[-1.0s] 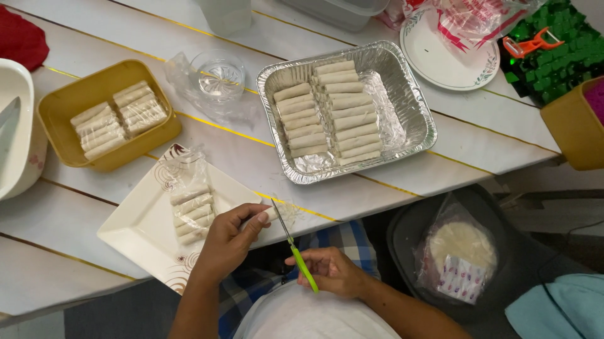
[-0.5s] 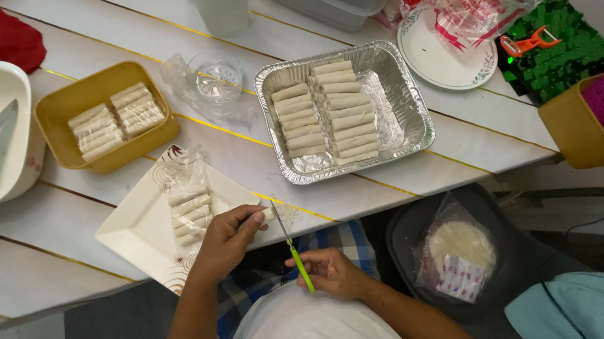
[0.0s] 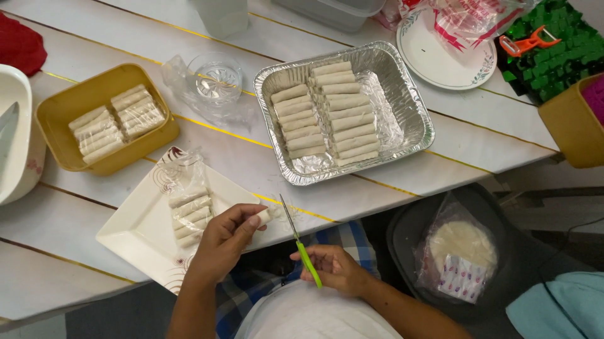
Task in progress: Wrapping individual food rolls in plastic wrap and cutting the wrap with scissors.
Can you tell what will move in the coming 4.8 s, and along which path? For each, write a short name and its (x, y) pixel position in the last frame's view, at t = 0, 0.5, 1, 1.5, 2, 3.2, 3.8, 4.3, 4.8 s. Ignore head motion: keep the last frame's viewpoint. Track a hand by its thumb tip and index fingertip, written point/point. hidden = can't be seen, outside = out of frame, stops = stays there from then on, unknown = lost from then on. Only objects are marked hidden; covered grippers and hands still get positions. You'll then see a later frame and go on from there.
green-handled scissors: (300, 245) (308, 212) (307, 204) (306, 238) (293, 249) (288, 249) (288, 251) (304, 223) (309, 201)
left hand: (256, 219)/(266, 211) (256, 225)/(258, 212) (260, 235)/(252, 208) (260, 223)/(255, 210) (258, 220)/(251, 212) (256, 220)/(249, 212) (256, 221)/(249, 213) (257, 224)/(249, 214) (255, 231)/(252, 215)
right hand: (302, 277)/(290, 259) (326, 240)/(325, 211) (327, 232)/(322, 206) (315, 266)/(301, 249) (307, 282)/(286, 268) (297, 286)/(282, 266) (297, 284)/(283, 268) (317, 254)/(312, 229) (329, 226)/(335, 209)

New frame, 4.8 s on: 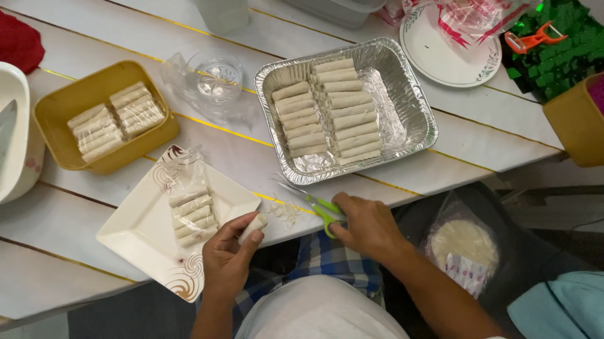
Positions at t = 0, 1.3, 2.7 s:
green-handled scissors: (312, 202) (303, 188) (303, 188)
white spring roll: (252, 229) (272, 223) (266, 235)
left hand: (258, 233)/(255, 216) (269, 232)/(272, 221) (268, 241)/(271, 226)
right hand: (332, 227)/(338, 210) (288, 232)/(289, 215) (273, 238)/(273, 228)

